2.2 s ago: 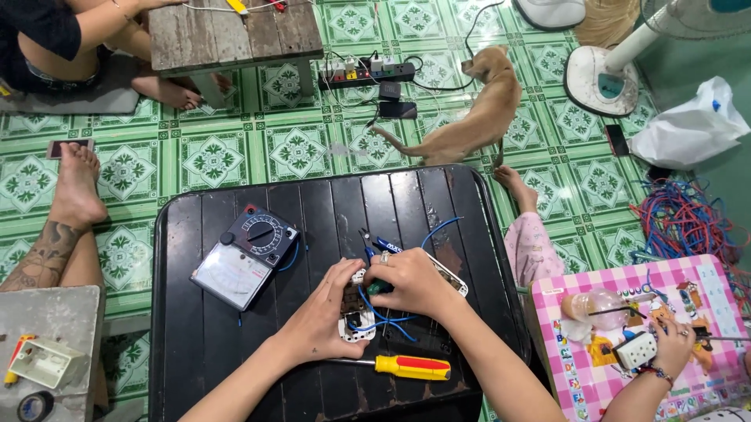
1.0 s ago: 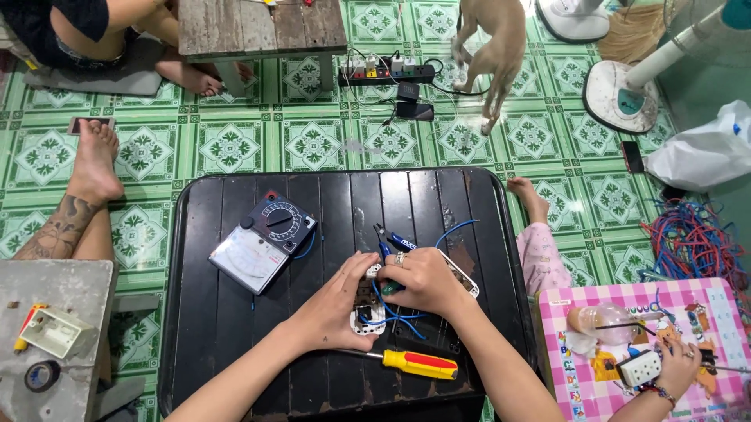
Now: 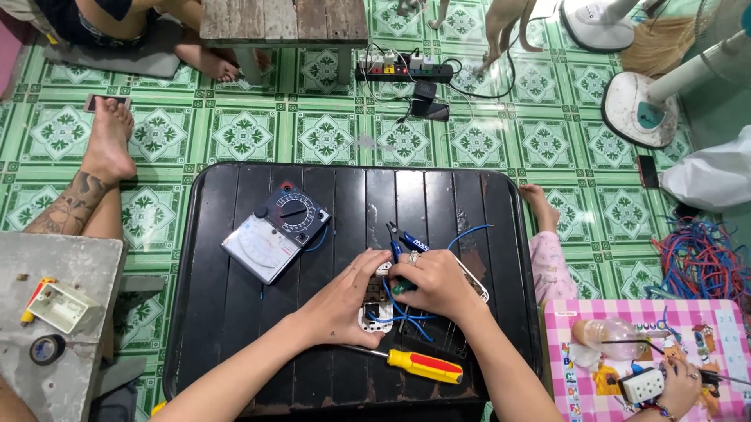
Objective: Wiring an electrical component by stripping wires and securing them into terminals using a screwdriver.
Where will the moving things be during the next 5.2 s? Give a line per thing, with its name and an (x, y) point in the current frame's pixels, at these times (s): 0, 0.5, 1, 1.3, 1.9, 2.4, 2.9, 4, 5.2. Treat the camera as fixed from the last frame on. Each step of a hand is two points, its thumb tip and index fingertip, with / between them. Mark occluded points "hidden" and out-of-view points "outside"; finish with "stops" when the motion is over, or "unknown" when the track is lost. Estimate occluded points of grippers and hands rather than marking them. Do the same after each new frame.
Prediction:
white socket plate with blue wires: (377, 301) (377, 303) (377, 303) (376, 302) (376, 303) (375, 303) (376, 303) (356, 294) (360, 283)
green-handled screwdriver: (400, 286) (400, 287) (402, 288) (401, 289) (402, 286) (399, 287) (400, 285) (409, 272) (419, 248)
left hand: (381, 335)/(389, 256) (382, 335)/(389, 258) (382, 338)/(391, 259) (382, 337)/(391, 258) (382, 338)/(392, 258) (383, 338)/(391, 258) (383, 339)/(391, 258) (357, 335)/(375, 266) (358, 323)/(370, 262)
right hand: (398, 279)/(395, 277) (396, 278)/(395, 279) (396, 281)/(397, 279) (396, 281)/(396, 280) (399, 284)/(394, 279) (396, 289)/(396, 276) (392, 290)/(397, 277) (396, 271)/(403, 266) (419, 239)/(422, 237)

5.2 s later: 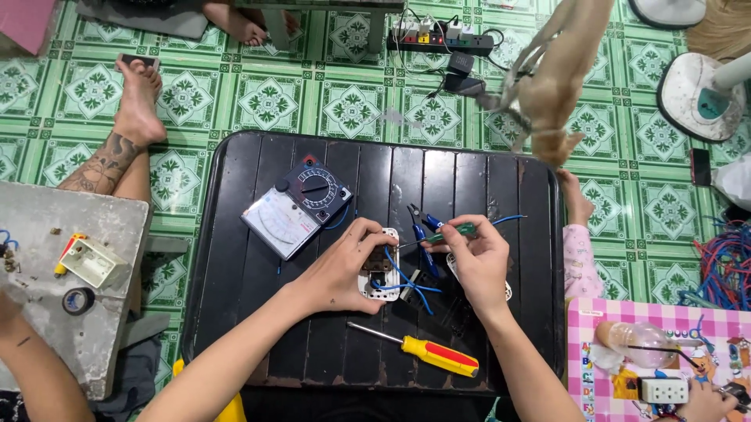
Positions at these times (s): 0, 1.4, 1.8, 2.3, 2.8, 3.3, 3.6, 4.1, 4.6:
green-handled screwdriver: (446, 236) (450, 240) (438, 246) (430, 245) stops
right hand: (447, 226)/(450, 224) (441, 240)/(441, 232) (434, 245)/(425, 237) (425, 247)/(421, 244) (427, 247)/(425, 248) (427, 247)/(425, 248) (425, 246)/(423, 249) (422, 251)/(421, 246) (428, 241)/(424, 248)

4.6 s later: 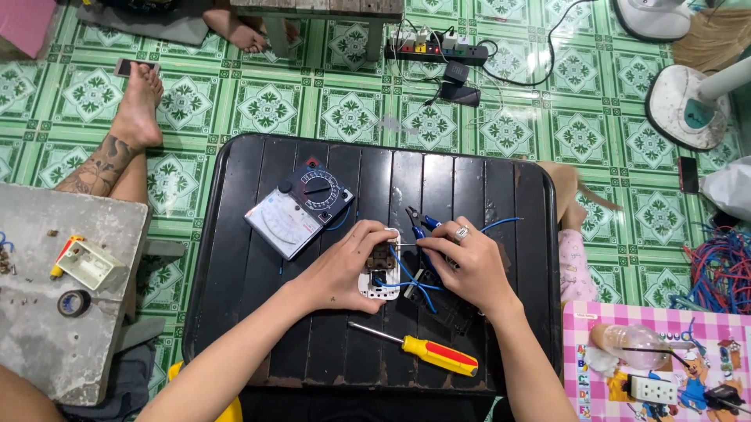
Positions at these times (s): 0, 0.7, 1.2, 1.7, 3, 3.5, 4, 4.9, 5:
white socket plate with blue wires: (380, 266) (380, 267) (377, 277) (376, 264) (383, 250) (381, 261) (381, 259) (382, 235) (384, 236)
green-handled screwdriver: (427, 245) (435, 245) (455, 253) (455, 251) (441, 259) (435, 267) (436, 272) (434, 265) (434, 266)
left hand: (379, 304)/(395, 238) (379, 304)/(399, 242) (379, 315)/(403, 245) (376, 301)/(400, 241) (380, 277)/(388, 212) (365, 286)/(386, 223) (359, 286)/(385, 218) (384, 261)/(390, 210) (381, 266)/(391, 211)
right hand: (427, 242)/(424, 248) (431, 243)/(428, 247) (439, 237)/(436, 238) (439, 236)/(434, 236) (426, 255)/(423, 257) (420, 264)/(417, 263) (416, 269)/(415, 267) (414, 256)/(411, 249) (412, 260)/(410, 247)

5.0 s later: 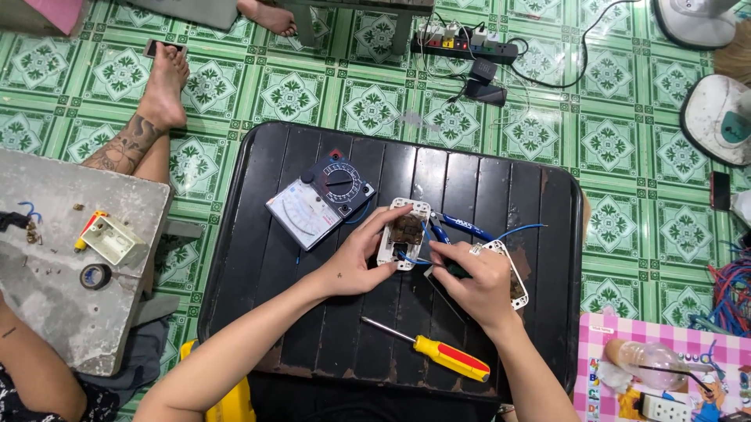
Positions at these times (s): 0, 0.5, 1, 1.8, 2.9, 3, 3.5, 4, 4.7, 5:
white socket plate with blue wires: (404, 233) (402, 235) (404, 240) (382, 277) (382, 282) (383, 284) (387, 286) (371, 307) (379, 328) (378, 325)
green-handled screwdriver: (453, 267) (450, 272) (454, 281) hidden hidden hidden (483, 341) (482, 313) (416, 329) (406, 325)
black and cream socket box: (452, 290) (452, 290) (452, 290) (447, 309) (436, 221) stops
left hand: (399, 264)/(413, 209) (398, 270)/(414, 209) (412, 281)/(409, 226) (374, 311)/(394, 260) (368, 315)/(380, 272) (379, 310)/(387, 271) (388, 289)/(403, 280) (376, 315)/(381, 296) (387, 338)/(384, 314) (389, 335)/(387, 314)
right hand: (430, 260)/(430, 247) (433, 255)/(424, 255) (439, 259)/(434, 267) (431, 326)/(453, 284) (437, 263)/(444, 260) (444, 284)/(449, 281) (467, 331)/(469, 329) (464, 305)/(465, 300) (398, 329)/(398, 314) (392, 324)/(393, 303)

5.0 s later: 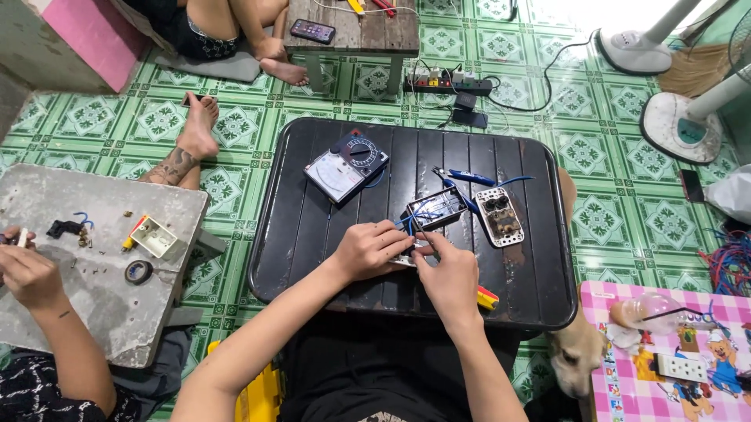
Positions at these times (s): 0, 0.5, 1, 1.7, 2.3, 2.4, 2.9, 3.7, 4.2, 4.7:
white socket plate with blue wires: (404, 254) (397, 250) (416, 225) (412, 204) stops
green-handled screwdriver: (427, 253) (412, 263) (456, 204) (460, 191) (452, 194) stops
left hand: (414, 259)/(411, 242) (410, 249)/(404, 238) (427, 223)/(423, 211) (426, 210)/(418, 190) stops
right hand: (415, 255)/(415, 235) (405, 259)/(406, 233) (440, 208)/(428, 180) (455, 184)/(440, 186) (445, 195)/(436, 194) (446, 196)/(437, 194) (442, 195)/(440, 190) (442, 197)/(439, 194) stops

